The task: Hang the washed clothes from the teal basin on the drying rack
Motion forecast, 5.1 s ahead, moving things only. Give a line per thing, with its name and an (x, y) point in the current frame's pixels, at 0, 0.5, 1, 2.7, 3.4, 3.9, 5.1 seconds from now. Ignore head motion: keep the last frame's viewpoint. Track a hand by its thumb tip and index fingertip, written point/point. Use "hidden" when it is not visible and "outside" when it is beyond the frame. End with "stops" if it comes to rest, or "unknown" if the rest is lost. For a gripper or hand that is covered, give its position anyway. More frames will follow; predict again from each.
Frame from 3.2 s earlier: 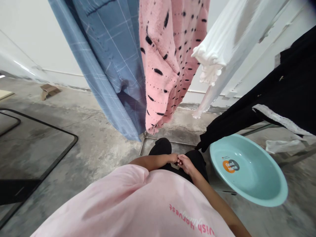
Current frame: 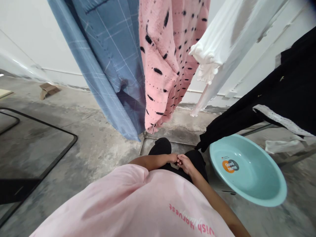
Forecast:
white top with blue trim: (226, 43) (226, 43) (226, 43) (226, 43) (226, 43) (228, 36) (233, 45)

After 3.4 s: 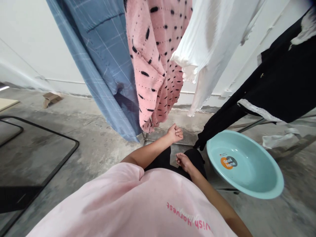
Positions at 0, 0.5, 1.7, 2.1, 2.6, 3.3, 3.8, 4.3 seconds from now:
white top with blue trim: (210, 43) (208, 42) (207, 50) (206, 50) (212, 54) (230, 56) stops
left hand: (177, 124)/(176, 130) (188, 109)/(188, 114) (196, 127)/(196, 131) (193, 131)/(192, 133) (203, 141)/(196, 140) (185, 130)/(183, 134) (184, 129)/(184, 131) (192, 122)/(190, 125)

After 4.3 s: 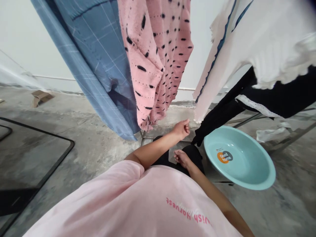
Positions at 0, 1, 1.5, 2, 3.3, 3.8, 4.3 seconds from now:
white top with blue trim: (247, 43) (241, 45) stops
left hand: (190, 118)/(188, 122) (196, 119)/(193, 123) (188, 132)/(188, 134) (184, 145)/(180, 154) (177, 150)/(178, 156) unknown
right hand: (175, 152)/(175, 152) (174, 152)/(175, 152) (174, 150)/(174, 152) (181, 145)/(174, 150) (174, 149)/(175, 152) stops

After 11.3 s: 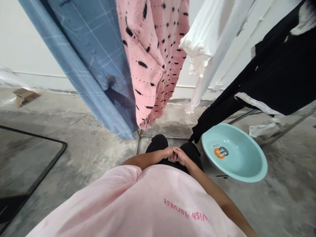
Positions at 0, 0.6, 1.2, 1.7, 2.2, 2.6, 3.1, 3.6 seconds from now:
pink sweater with black dashes: (154, 59) (154, 59) (154, 59) (154, 59) (154, 59) (154, 59) (155, 59) (163, 61)
left hand: (177, 148)/(176, 155) (176, 149)/(176, 154) (176, 149)/(177, 154) (176, 148)/(176, 154) (165, 134)/(169, 140) (149, 120)/(154, 121) (166, 126)/(166, 125) (177, 131)/(178, 131)

